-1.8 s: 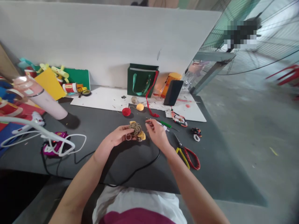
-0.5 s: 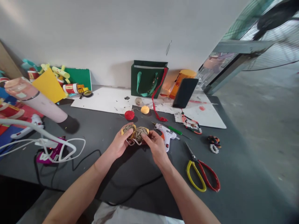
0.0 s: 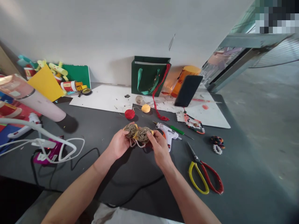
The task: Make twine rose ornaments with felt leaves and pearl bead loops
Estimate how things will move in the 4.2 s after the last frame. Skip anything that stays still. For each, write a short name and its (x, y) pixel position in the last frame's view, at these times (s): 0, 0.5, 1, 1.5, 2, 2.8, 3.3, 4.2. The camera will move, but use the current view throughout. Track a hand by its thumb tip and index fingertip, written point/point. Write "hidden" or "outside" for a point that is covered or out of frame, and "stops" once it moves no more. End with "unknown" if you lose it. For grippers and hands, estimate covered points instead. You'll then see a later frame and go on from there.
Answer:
twine rose ornament with yellow felt leaves and pearl loop: (131, 131) (133, 134) (134, 137) (137, 138) (138, 136) (137, 137) (124, 136) (136, 134)
twine rose ornament with yellow felt leaves and pearl loop: (144, 135) (142, 139) (143, 141) (144, 141) (145, 141) (141, 145) (140, 143) (150, 146)
left hand: (130, 132)/(134, 123) (134, 136)/(137, 126) (138, 135)/(140, 130) (137, 135)/(140, 133) (137, 134)/(139, 132) (137, 134)/(136, 132) (124, 131)/(125, 132) (147, 139)/(146, 136)
right hand: (148, 132)/(147, 135) (141, 136)/(141, 132) (138, 142)/(138, 131) (138, 142)/(138, 133) (137, 141)/(141, 132) (147, 134)/(145, 128) (139, 144)/(141, 140) (153, 144)/(155, 137)

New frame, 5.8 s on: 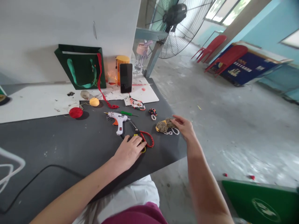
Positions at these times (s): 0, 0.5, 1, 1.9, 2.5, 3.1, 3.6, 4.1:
twine rose ornament with yellow felt leaves and pearl loop: (162, 127) (157, 126) (150, 124) stops
twine rose ornament with yellow felt leaves and pearl loop: (171, 123) (163, 122) (162, 119) (161, 123) stops
white hot glue gun with black cord: (119, 119) (119, 119) (119, 119) (119, 119) (119, 119) (114, 126) (85, 137) (76, 153)
right hand: (171, 118)/(171, 116) (155, 131)/(157, 122) (165, 122)/(164, 118) (159, 121)/(163, 120) (128, 116)/(127, 117) (112, 125)/(117, 123) (80, 150)/(83, 144) (67, 162)/(69, 163)

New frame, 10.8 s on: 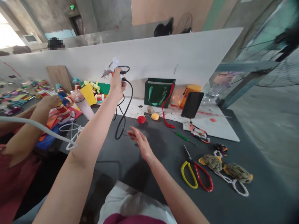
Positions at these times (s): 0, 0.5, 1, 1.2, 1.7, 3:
white hot glue gun with black cord: (114, 67) (119, 84) (122, 94) (124, 96) (127, 98) (129, 92)
red yarn ball: (141, 119) (141, 119) (141, 119) (141, 119) (141, 119) (128, 106)
left hand: (120, 69)/(123, 73) (127, 86)/(126, 87) (130, 94)/(129, 95) (129, 98)/(127, 98) (132, 101)/(126, 95) (131, 102)/(128, 103)
right hand: (136, 129)/(129, 128) (131, 140)/(125, 141) (131, 140)/(125, 142) (130, 143)/(124, 144) (128, 144)/(124, 145) (155, 119)/(154, 116)

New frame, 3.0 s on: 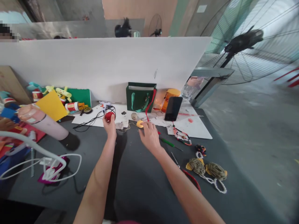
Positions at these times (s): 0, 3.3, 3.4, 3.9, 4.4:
red yarn ball: (109, 116) (138, 125) stops
yellow yarn ball: (140, 124) (143, 136) stops
left hand: (112, 114)/(108, 114) (120, 158)/(129, 151) (126, 149)/(133, 144) (130, 144)/(136, 142) (131, 144)/(137, 143)
right hand: (140, 131)/(139, 127) (183, 115)/(194, 108) (172, 112)/(186, 106) (166, 112)/(179, 108) (166, 112)/(180, 108)

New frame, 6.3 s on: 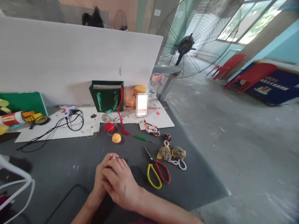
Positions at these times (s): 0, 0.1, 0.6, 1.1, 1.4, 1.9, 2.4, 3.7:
left hand: (114, 159)/(117, 161) (111, 156)/(112, 157) (106, 153)/(108, 153) (108, 153)/(110, 155) (110, 154)/(111, 157) (111, 154)/(112, 158) stops
right hand: (104, 180)/(100, 177) (100, 182)/(96, 181) (98, 189)/(96, 186) (98, 187)/(97, 178) (98, 188)/(98, 183) stops

